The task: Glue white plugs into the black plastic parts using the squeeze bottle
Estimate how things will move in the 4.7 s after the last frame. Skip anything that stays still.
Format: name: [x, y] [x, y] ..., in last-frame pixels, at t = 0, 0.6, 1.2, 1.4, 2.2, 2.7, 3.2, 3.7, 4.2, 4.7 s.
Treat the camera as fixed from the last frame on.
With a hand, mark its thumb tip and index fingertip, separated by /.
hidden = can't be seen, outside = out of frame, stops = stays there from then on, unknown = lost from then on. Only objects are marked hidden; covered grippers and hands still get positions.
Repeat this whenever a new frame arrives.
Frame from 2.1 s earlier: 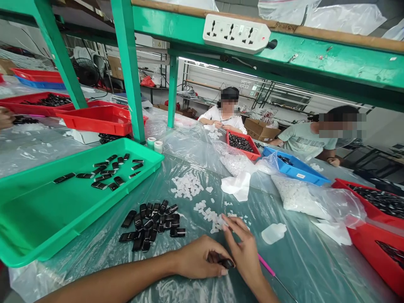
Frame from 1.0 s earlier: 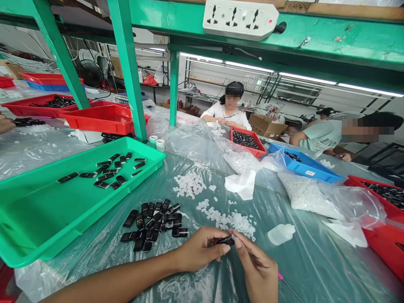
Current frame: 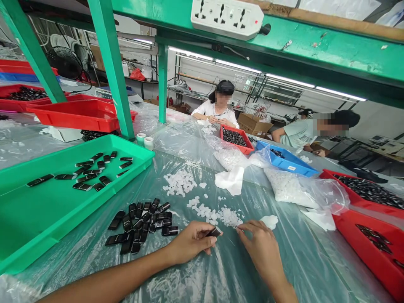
black plastic part: [213, 232] [215, 234] [214, 238] [214, 240] [215, 246] [217, 238] [193, 203] hidden hidden hidden
small white plug: [237, 228] [238, 230] [222, 238] [222, 240] [222, 247] [225, 236] [202, 202] hidden hidden hidden
left hand: [221, 238]/[221, 248] [223, 238]/[226, 242] [222, 242]/[225, 250] [223, 245]/[219, 257] [222, 252]/[216, 265] [225, 246]/[230, 242] [202, 211]/[203, 205] [101, 157]/[98, 152] [142, 211]/[143, 211] [154, 219]/[160, 218]
right hand: [242, 228]/[237, 230] [243, 230]/[240, 236] [227, 235]/[225, 240] [225, 236]/[224, 242] [224, 245]/[223, 244] [229, 232]/[224, 230] [233, 228]/[226, 228] [225, 236]/[220, 239] [220, 241]/[214, 247] [217, 243]/[212, 250]

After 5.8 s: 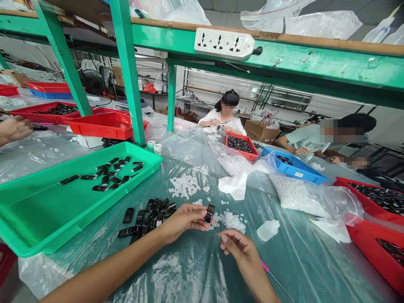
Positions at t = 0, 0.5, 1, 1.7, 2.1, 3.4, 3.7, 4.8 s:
black plastic part: [210, 214] [211, 217] [216, 232] [211, 233] stops
translucent squeeze bottle: [268, 230] [268, 230] [269, 228] [249, 226] [246, 220] [241, 225] [238, 228] [238, 232]
left hand: [209, 211]/[214, 213] [212, 217]/[214, 217] [221, 238]/[221, 234] [215, 236]/[218, 232] [213, 232]/[215, 228] [214, 233]/[219, 227] [214, 235]/[219, 228] [213, 237]/[219, 231]
right hand: [223, 234]/[219, 238] [249, 224]/[245, 220] [265, 233]/[271, 218] [254, 229]/[245, 219] [252, 225]/[241, 215] [252, 221]/[244, 228] [246, 223]/[236, 226] [240, 229]/[238, 229]

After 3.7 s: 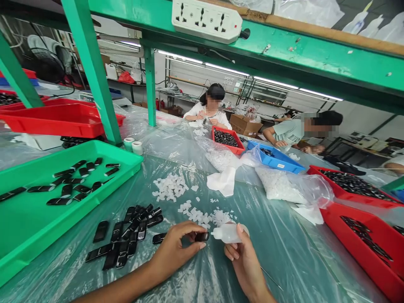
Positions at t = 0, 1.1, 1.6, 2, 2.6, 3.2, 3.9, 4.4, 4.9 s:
translucent squeeze bottle: [230, 233] [229, 240] [230, 241] [226, 246] [227, 242] stops
right hand: [238, 224]/[227, 228] [232, 234]/[230, 233] [231, 237]/[231, 233] [227, 243]/[226, 237] [228, 238]/[227, 235] [228, 237]/[228, 233] [229, 237]/[228, 235] [228, 239]/[228, 237] [230, 238]/[230, 233]

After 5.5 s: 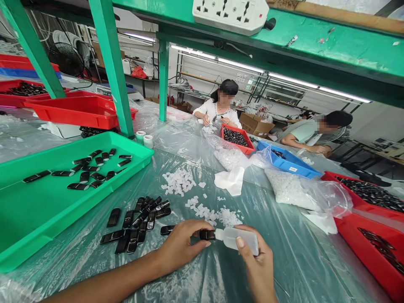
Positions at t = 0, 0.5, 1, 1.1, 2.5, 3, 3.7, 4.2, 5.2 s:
translucent squeeze bottle: [239, 240] [238, 243] [239, 241] [239, 241] [239, 241] [243, 235] [245, 232] [241, 235] [241, 242]
left hand: [210, 243]/[216, 232] [212, 245]/[218, 233] [213, 244]/[219, 233] [212, 238]/[221, 230] [210, 242]/[217, 232] [212, 239]/[216, 235] stops
right hand: [238, 235]/[237, 231] [236, 240]/[236, 233] [236, 238]/[237, 233] [236, 238]/[237, 233] [239, 237]/[235, 233] [252, 227]/[238, 227] [257, 224]/[242, 225] [246, 227]/[235, 226] [241, 235]/[238, 232]

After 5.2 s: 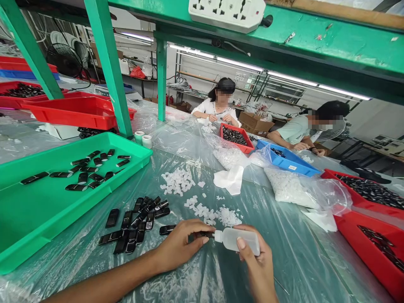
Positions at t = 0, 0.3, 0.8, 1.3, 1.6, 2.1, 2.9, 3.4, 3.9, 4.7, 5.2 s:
black plastic part: [206, 234] [208, 235] [209, 236] [207, 239] [207, 232] [204, 228] [204, 229] [205, 229] [205, 231] [206, 236] [201, 220]
translucent squeeze bottle: [239, 241] [243, 232] [251, 222] [270, 217] [257, 225] [238, 238] [236, 242] [239, 234] [270, 220] [274, 228] [274, 228]
left hand: [210, 237]/[220, 229] [211, 238]/[218, 236] [210, 240]/[218, 238] [211, 245]/[216, 240] [209, 238]/[216, 234] [207, 232]/[216, 226] [205, 232]/[217, 225] [207, 232]/[215, 227] [207, 235]/[213, 232] [204, 238]/[216, 235] [208, 225]/[208, 221]
right hand: [239, 234]/[236, 231] [253, 226]/[240, 223] [253, 225]/[249, 213] [265, 215]/[272, 210] [262, 225]/[251, 217] [238, 236]/[232, 231] [230, 243]/[230, 233] [242, 235]/[234, 226] [264, 218]/[270, 214] [239, 230]/[234, 224] [225, 227]/[218, 222]

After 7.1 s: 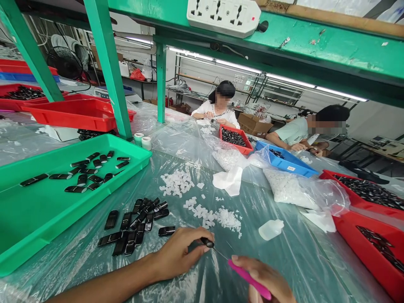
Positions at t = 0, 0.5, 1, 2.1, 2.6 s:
black plastic part: [207, 242] [207, 242] [207, 241] [198, 218] [207, 235]
pink-handled awl: [247, 278] hidden hidden [257, 252] hidden
left hand: [207, 246]/[215, 241] [206, 246]/[215, 240] [209, 245]/[216, 241] [204, 222]/[205, 217] [213, 239]/[215, 236]

